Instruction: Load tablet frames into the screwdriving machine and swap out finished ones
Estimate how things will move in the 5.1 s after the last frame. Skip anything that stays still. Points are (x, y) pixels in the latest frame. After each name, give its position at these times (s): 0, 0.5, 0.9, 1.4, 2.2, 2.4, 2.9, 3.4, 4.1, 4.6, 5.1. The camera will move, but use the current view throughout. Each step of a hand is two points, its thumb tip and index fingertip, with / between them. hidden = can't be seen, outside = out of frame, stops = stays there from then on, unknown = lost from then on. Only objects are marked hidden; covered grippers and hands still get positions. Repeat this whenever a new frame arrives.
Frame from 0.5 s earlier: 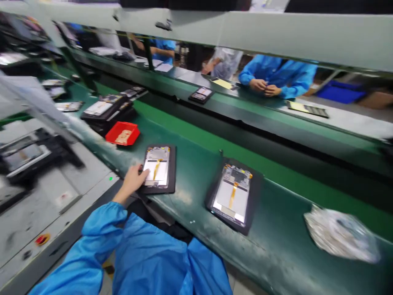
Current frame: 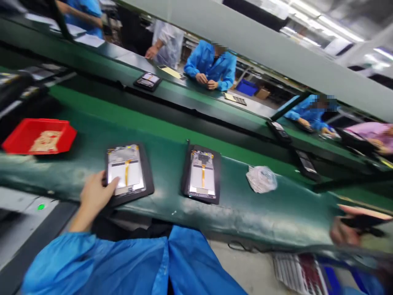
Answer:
open tablet frame with orange ribbon cable: (125, 170) (139, 169) (135, 168) (133, 166) (126, 164) (125, 164) (121, 163) (105, 168) (117, 167) stops
cream electric screwdriver with grey cord: hidden (213, 174) (131, 164) (118, 165) (126, 161) (128, 162) (123, 163) (100, 171) (126, 167) (105, 177) (99, 180)
black foam pad: (130, 173) (146, 167) stops
left hand: (116, 178)/(108, 174) (132, 177)/(126, 170) (117, 193)/(120, 184) (133, 194)/(136, 191) (133, 192)/(136, 190) (134, 193)/(137, 190) (138, 191)/(139, 191) (123, 197)/(126, 192) (133, 204)/(138, 192) (132, 205)/(136, 194) (132, 205)/(135, 194)

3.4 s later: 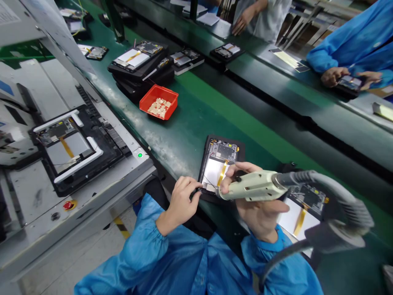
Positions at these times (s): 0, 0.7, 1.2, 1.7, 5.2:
open tablet frame with orange ribbon cable: (219, 166) (218, 165) (215, 164) (213, 164) (317, 119)
open tablet frame with orange ribbon cable: (301, 215) (301, 215) (301, 215) (301, 215) (313, 224)
cream electric screwdriver with grey cord: (255, 186) (282, 197) (257, 198) (244, 192) (363, 290)
black foam pad: (303, 216) (303, 216) (303, 216) (303, 216) (314, 224)
left hand: (198, 191)/(203, 188) (202, 203)/(211, 193) (201, 203)/(209, 195) (202, 202)/(209, 194) (287, 211)/(280, 195)
right hand: (286, 209)/(240, 165) (263, 193)/(268, 180) (241, 197)/(238, 179) (230, 192)/(229, 175) unknown

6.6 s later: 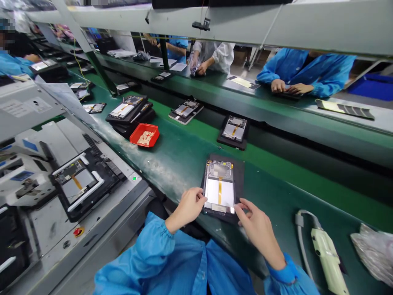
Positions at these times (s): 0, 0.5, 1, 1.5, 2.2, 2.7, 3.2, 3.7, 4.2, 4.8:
open tablet frame with orange ribbon cable: (220, 186) (225, 184) (230, 185) stops
left hand: (205, 197)/(206, 193) (198, 187)/(202, 168) (201, 192)/(201, 194) (219, 196)/(217, 195) (205, 205)/(210, 206) (220, 223)/(229, 214) stops
right hand: (237, 205)/(238, 200) (240, 196)/(237, 198) (242, 201)/(240, 196) (224, 214)/(217, 213) (238, 216)/(233, 216) (238, 219)/(231, 217) (243, 224)/(231, 214) (235, 218)/(232, 217) (232, 213)/(234, 218) (233, 213)/(235, 219)

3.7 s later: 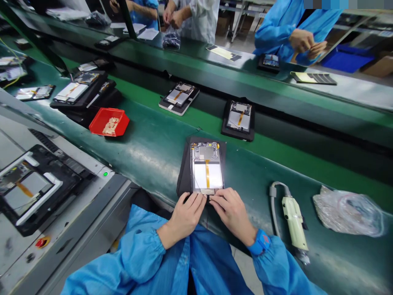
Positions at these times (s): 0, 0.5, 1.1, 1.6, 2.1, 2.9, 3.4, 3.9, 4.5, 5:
open tablet frame with orange ribbon cable: (207, 168) (206, 168) (206, 167) (208, 171) (207, 169) (207, 168) (202, 164) (205, 167) (209, 170) (3, 247)
left hand: (198, 208)/(206, 197) (199, 208)/(206, 196) (198, 208)/(206, 197) (202, 209)/(208, 196) (200, 209)/(207, 196) (192, 207)/(201, 198) (167, 176)/(169, 180) (104, 114)/(105, 118) (162, 168)/(165, 165) (9, 262)/(28, 241)
right hand: (214, 200)/(210, 199) (211, 195)/(212, 200) (211, 195)/(213, 200) (213, 193)/(215, 200) (226, 214)/(216, 208) (227, 204)/(218, 195) (172, 173)/(166, 175) unknown

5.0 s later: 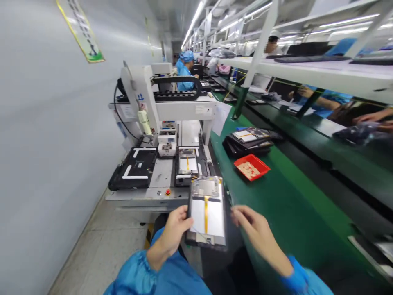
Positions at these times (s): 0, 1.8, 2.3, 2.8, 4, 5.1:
open tablet frame with orange ribbon cable: (206, 211) (190, 158) (193, 159) (220, 131) stops
open tablet frame with orange ribbon cable: (188, 161) hidden hidden hidden outside outside
left hand: (200, 220)/(199, 211) (184, 165)/(183, 164) (189, 180)/(197, 175) (217, 208)/(221, 205) outside outside

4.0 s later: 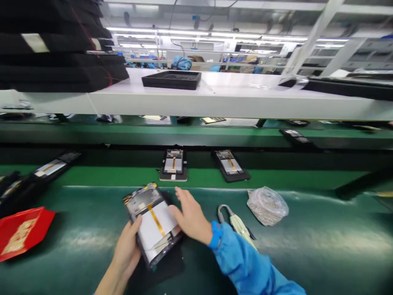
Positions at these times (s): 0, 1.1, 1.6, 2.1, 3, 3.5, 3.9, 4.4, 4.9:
open tablet frame with orange ribbon cable: (154, 223) (193, 158) (195, 151) (188, 149) (180, 163) (182, 168) stops
open tablet frame with orange ribbon cable: (174, 161) (181, 162) (184, 160) (180, 157) (132, 184) (153, 229) (161, 214) (131, 229) (131, 229)
left hand: (148, 215)/(149, 210) (181, 164)/(178, 164) (180, 160)/(180, 163) (173, 152)/(177, 159) (125, 194)/(127, 188) (112, 234)/(124, 216) (115, 213)/(121, 217) (115, 235)/(115, 238) (112, 253)/(117, 252)
right hand: (170, 212)/(170, 197) (197, 162)/(199, 161) (199, 153)/(202, 155) (192, 152)/(195, 153) (179, 167)/(181, 164) (157, 221)/(155, 209) (163, 205)/(164, 191) (146, 228)/(144, 222) (126, 247)/(134, 243)

